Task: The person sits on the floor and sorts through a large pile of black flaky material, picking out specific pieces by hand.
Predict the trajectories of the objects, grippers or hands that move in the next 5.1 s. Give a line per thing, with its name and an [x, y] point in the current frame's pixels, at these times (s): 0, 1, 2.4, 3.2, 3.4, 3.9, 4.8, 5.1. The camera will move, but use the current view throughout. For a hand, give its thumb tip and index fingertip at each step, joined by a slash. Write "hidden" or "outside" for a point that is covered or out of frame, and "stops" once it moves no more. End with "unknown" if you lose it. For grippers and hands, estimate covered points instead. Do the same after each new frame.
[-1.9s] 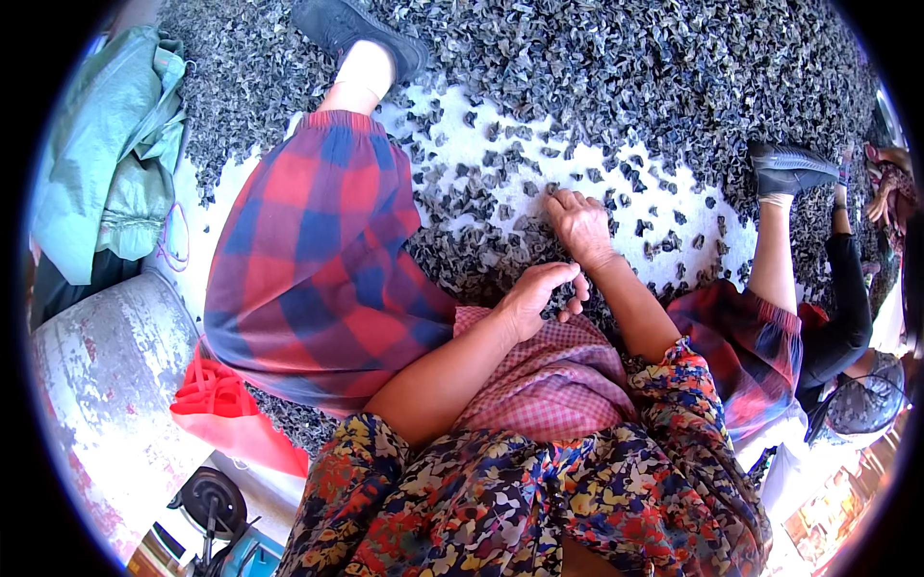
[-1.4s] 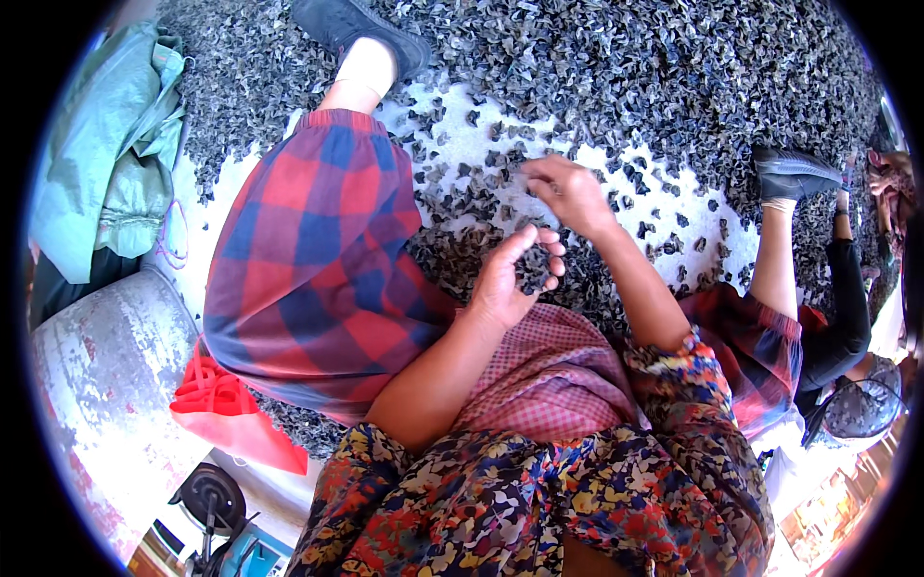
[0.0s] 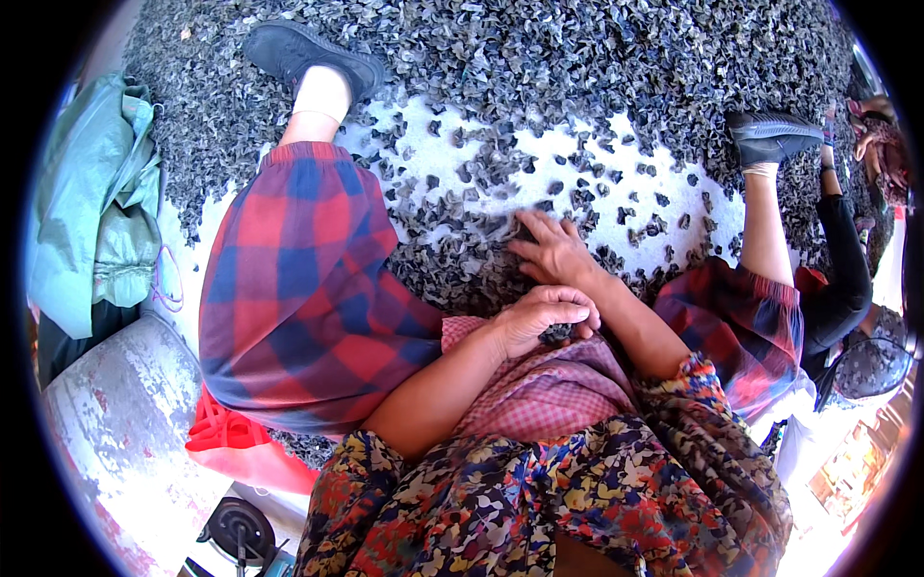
handful of black flakes: [556, 333] [567, 339] [568, 304] [565, 326] [567, 339] [566, 346] [568, 323] [569, 342]
left hand: [585, 311]/[593, 317] [600, 313]/[602, 331] [577, 276]/[596, 285] [575, 293]/[593, 303] [584, 305]/[599, 316] [589, 314]/[598, 329] [578, 292]/[604, 303] [586, 323]/[603, 327]
right hand: [530, 266]/[515, 243] [495, 158]/[493, 136] [477, 156]/[460, 129] [506, 131]/[496, 103] [529, 225]/[523, 193] [500, 192]/[495, 182] [563, 140]/[581, 109] [497, 303]/[487, 267]

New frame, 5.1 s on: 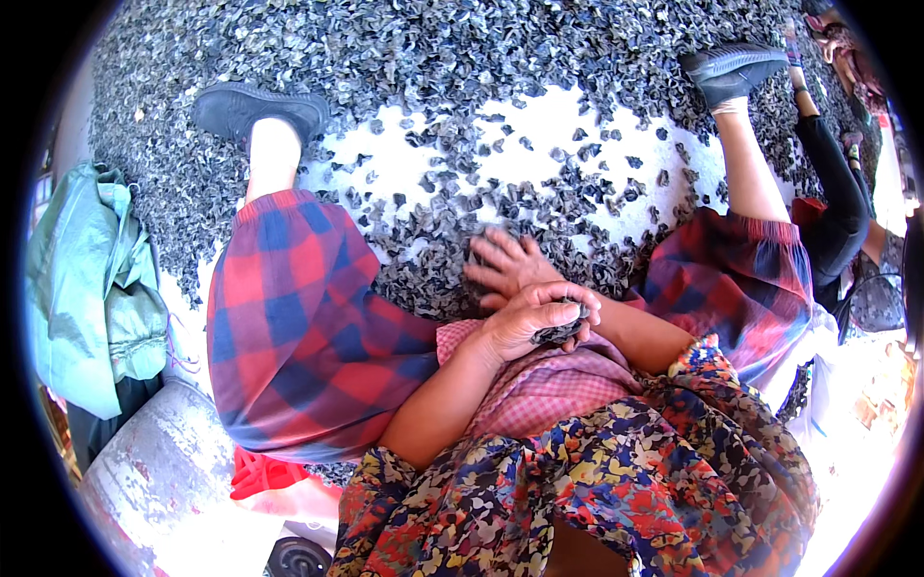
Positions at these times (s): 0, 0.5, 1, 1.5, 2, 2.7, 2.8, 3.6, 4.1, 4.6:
handful of black flakes: [559, 330] [559, 331] [553, 315] [533, 289] [532, 271] [750, 321] [799, 361] hidden hidden hidden
left hand: [571, 308]/[592, 308] [578, 305]/[588, 315] [566, 283]/[577, 298] [533, 252]/[548, 260] [550, 262]/[539, 221] [670, 260]/[664, 206] [613, 205]/[604, 172] [443, 303]/[435, 278] [702, 517]/[736, 492] [645, 506]/[667, 474]
right hand: [489, 302]/[471, 269] [582, 233]/[582, 205] [573, 188]/[567, 175] [559, 204]/[549, 202] [529, 220]/[506, 229] [783, 304]/[771, 299] [824, 358]/[817, 347] [659, 210]/[665, 201] [653, 200]/[658, 190] [550, 288]/[549, 275]

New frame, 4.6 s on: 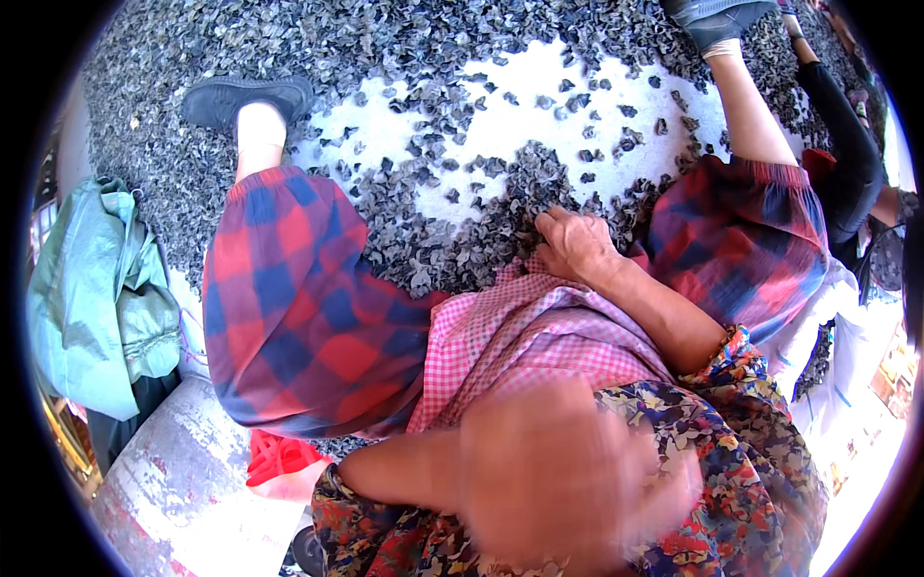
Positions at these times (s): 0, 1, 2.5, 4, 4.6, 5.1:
left hand: [644, 481]/[670, 439] [505, 236]/[518, 237] [573, 261]/[582, 285] [565, 253]/[576, 257] [572, 259]/[583, 266] [572, 260]/[583, 267]
right hand: [548, 245]/[547, 232] [547, 185]/[549, 180] [477, 214]/[472, 171] [532, 169]/[520, 139] [549, 157]/[536, 137] [486, 185]/[470, 171]

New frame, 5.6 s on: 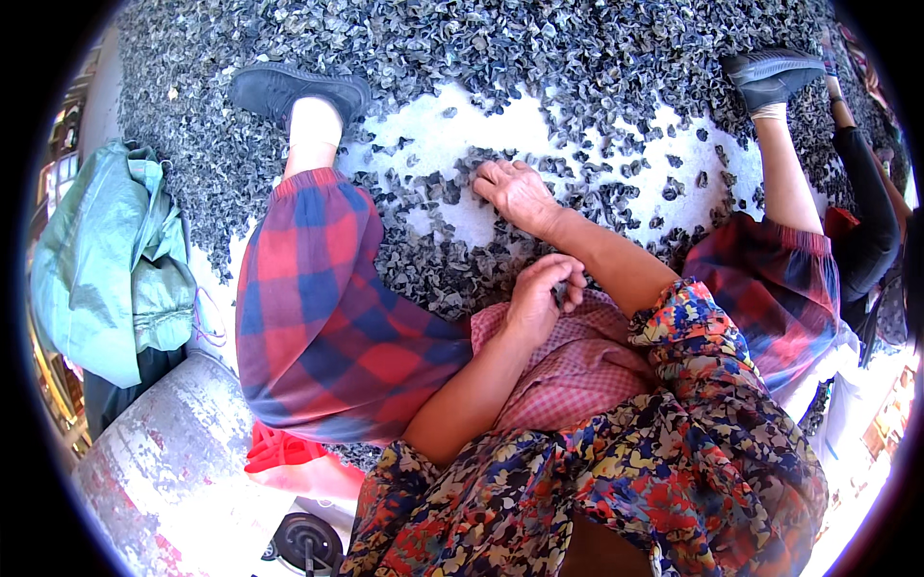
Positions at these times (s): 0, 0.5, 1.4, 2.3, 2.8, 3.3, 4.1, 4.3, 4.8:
handful of black flakes: [559, 293] [553, 290] [568, 307] hidden hidden [531, 271] [570, 312] [550, 292] [532, 266]
left hand: [564, 263]/[577, 267] [555, 257]/[569, 263] [583, 282]/[590, 289] [600, 307]/[606, 312] [595, 304]/[601, 309] [519, 237]/[539, 243] [588, 282]/[594, 294] [555, 258]/[566, 271] [518, 233]/[539, 238]
right hand: [495, 197]/[484, 188] [492, 205]/[478, 196] [558, 230]/[548, 201] [564, 133]/[566, 102] [573, 226]/[567, 204] [552, 237]/[554, 218] [576, 258]/[567, 237] [547, 195]/[540, 184] [548, 220]/[548, 208]

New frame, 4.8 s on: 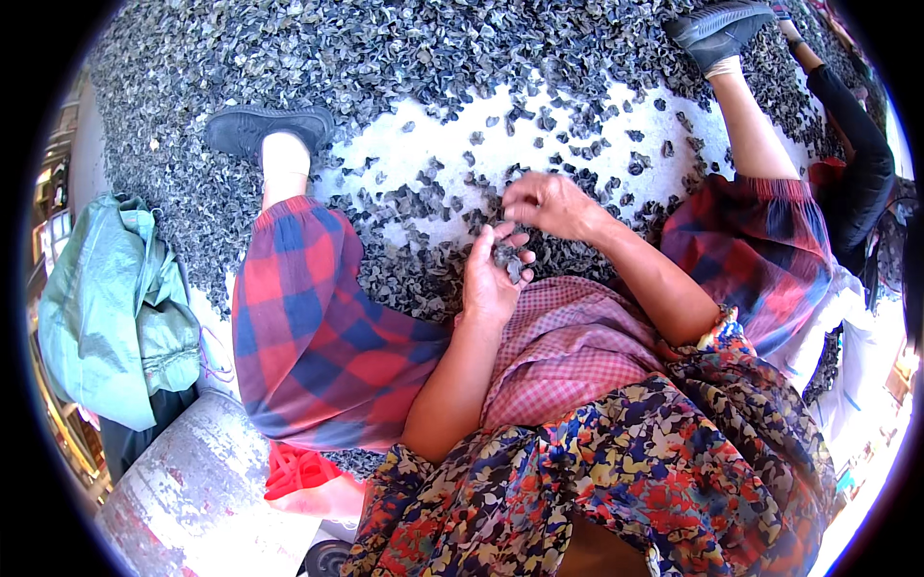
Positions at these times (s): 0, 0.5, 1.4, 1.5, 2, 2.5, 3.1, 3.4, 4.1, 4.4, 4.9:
handful of black flakes: [507, 260] [495, 263] [510, 265] [513, 267] [519, 267] [520, 261] [506, 251] [498, 250] [517, 253] [525, 256] [527, 262]
left hand: [488, 229]/[510, 231] [485, 231]/[498, 233] [500, 234]/[510, 242] [505, 236]/[516, 243] [509, 234]/[523, 244] [506, 229]/[525, 230] [486, 223]/[504, 227] [481, 222]/[498, 227] [504, 229]/[524, 230] [512, 229]/[531, 231] [522, 233]/[534, 239]
right hand: [516, 212]/[515, 201] [562, 264]/[551, 249] [632, 179]/[635, 170] [620, 183]/[629, 173] [556, 219]/[559, 204] [552, 217]/[549, 201] [543, 250]/[542, 236] [544, 239]/[545, 221] [556, 201]/[551, 164] [612, 228]/[609, 210] [595, 174]/[586, 155]

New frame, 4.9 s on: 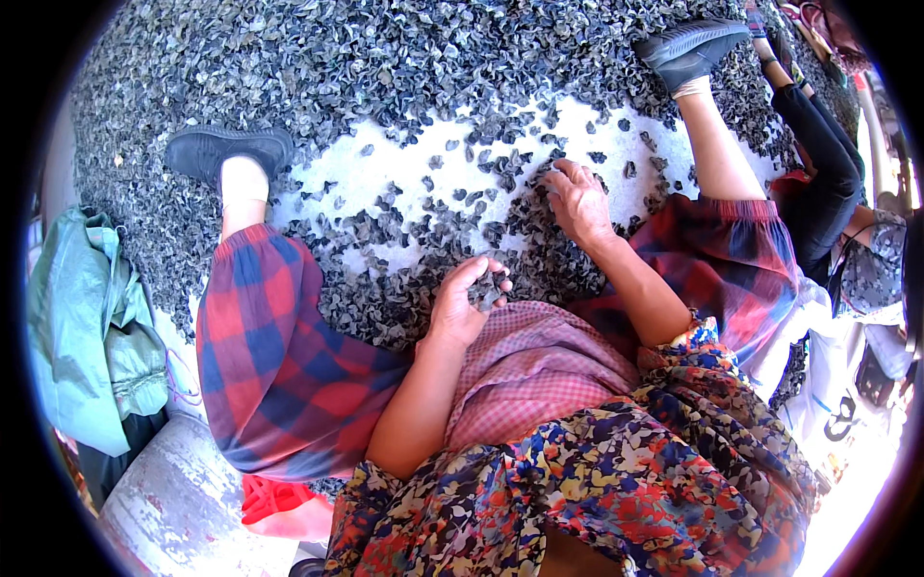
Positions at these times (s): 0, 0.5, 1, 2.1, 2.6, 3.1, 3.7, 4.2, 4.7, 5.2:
handful of black flakes: [485, 290] [487, 287] [485, 280] [505, 297] [486, 284] [499, 289] [497, 291] [499, 295] stops
left hand: [480, 261]/[492, 267] [477, 254]/[496, 260] [467, 249]/[492, 251] [499, 263]/[518, 275] [472, 250]/[496, 256] [486, 257]/[512, 263] [488, 262]/[509, 265] [494, 265]/[512, 273] [496, 266]/[514, 280] [501, 266]/[520, 280]
right hand: [554, 197]/[546, 178] [537, 208]/[537, 195] [504, 246]/[507, 233] [520, 228]/[516, 210] [493, 198]/[489, 192] [403, 175]/[384, 158] [504, 180]/[501, 145] [573, 242]/[572, 213] [542, 223]/[540, 206] [508, 175]/[509, 137]

